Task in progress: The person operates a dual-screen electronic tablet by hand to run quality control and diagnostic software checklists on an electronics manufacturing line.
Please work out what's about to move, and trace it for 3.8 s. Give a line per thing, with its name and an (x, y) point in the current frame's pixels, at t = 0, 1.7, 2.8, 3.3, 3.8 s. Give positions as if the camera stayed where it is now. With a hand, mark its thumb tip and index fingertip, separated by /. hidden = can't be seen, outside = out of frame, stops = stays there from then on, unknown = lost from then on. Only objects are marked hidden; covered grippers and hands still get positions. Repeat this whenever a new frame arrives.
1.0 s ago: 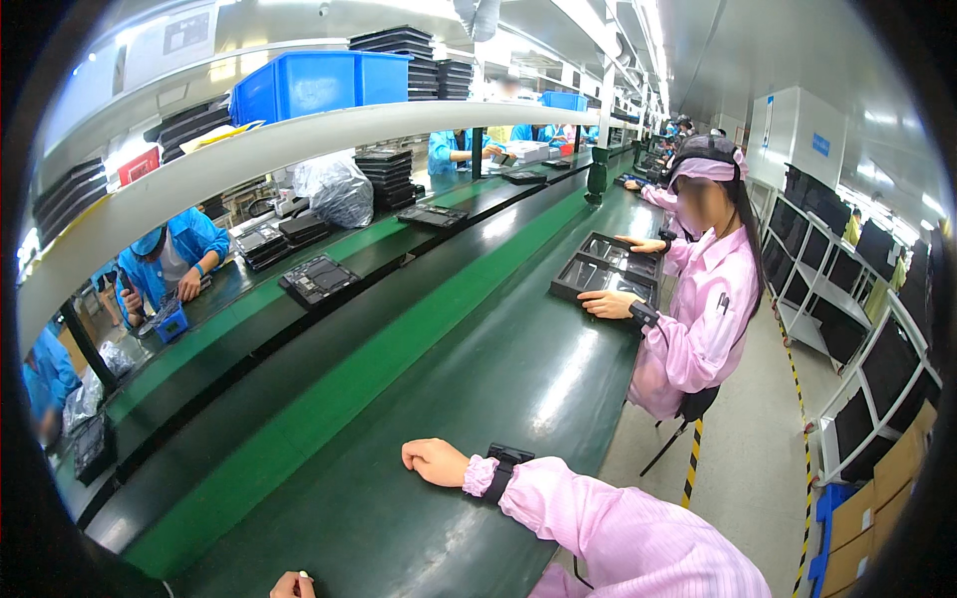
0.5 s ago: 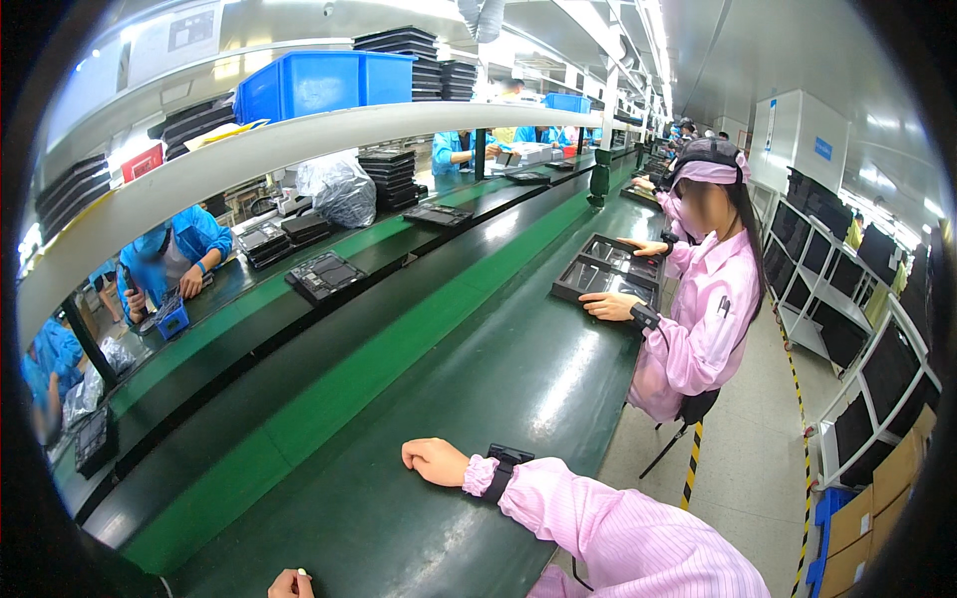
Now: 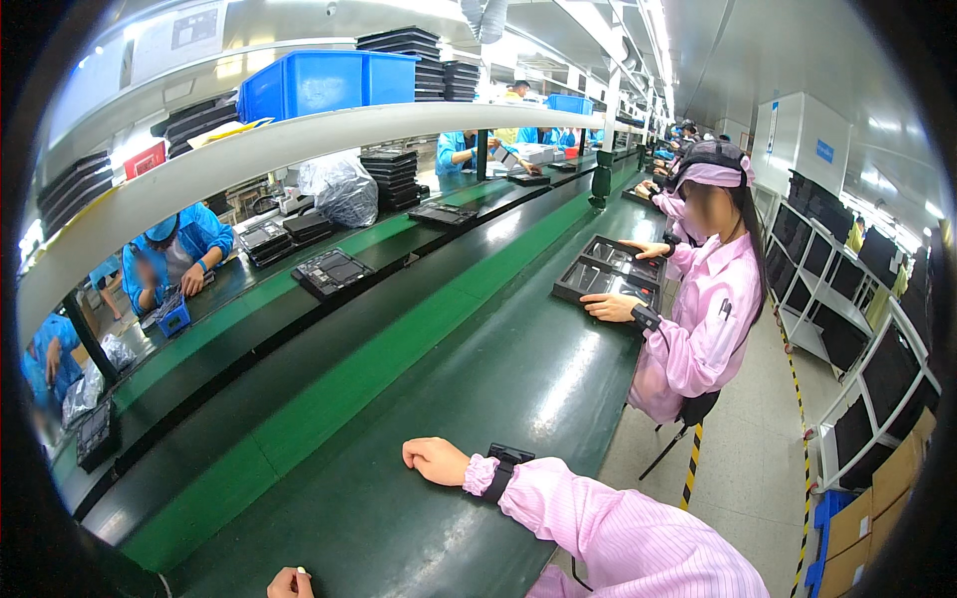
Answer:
black tray holding two tablets: (612, 274) (612, 274) (516, 337) (397, 473) (374, 525)
left hand: (299, 571)/(301, 577) (282, 560)/(285, 568) (277, 555)/(279, 559) (274, 559)/(279, 563) outside/(287, 574)

